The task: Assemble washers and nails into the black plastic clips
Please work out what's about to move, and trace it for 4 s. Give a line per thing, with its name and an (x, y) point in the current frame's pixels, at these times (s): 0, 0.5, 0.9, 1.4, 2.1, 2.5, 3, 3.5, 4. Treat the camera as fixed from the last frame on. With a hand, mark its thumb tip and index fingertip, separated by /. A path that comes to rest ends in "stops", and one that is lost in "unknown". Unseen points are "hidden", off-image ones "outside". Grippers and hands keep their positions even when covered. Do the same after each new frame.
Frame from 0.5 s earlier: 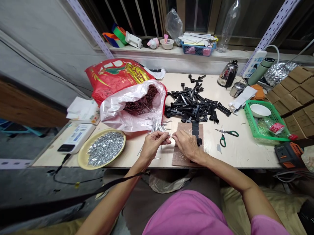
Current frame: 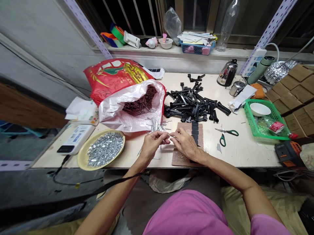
silver nail: (170, 136) (181, 131) hidden hidden hidden hidden hidden hidden hidden
black plastic clip: hidden hidden hidden hidden hidden hidden hidden (169, 107) (172, 122)
black plastic clip: hidden hidden hidden hidden hidden hidden hidden (192, 111) (183, 99)
left hand: (169, 133)/(168, 136) (168, 133)/(169, 131) (182, 151)/(185, 137) (180, 149)/(182, 136) (182, 150)/(184, 136) (160, 139)/(164, 134) (168, 128)/(171, 128) (179, 113)/(181, 113) (178, 113)/(175, 115)
right hand: (172, 138)/(169, 137) (186, 133)/(182, 131) (201, 124)/(200, 126) (201, 130)/(198, 138) (191, 179)/(193, 183) (182, 169)/(181, 179) (193, 113)/(191, 114) (193, 116)/(194, 119) (185, 107)/(181, 102)

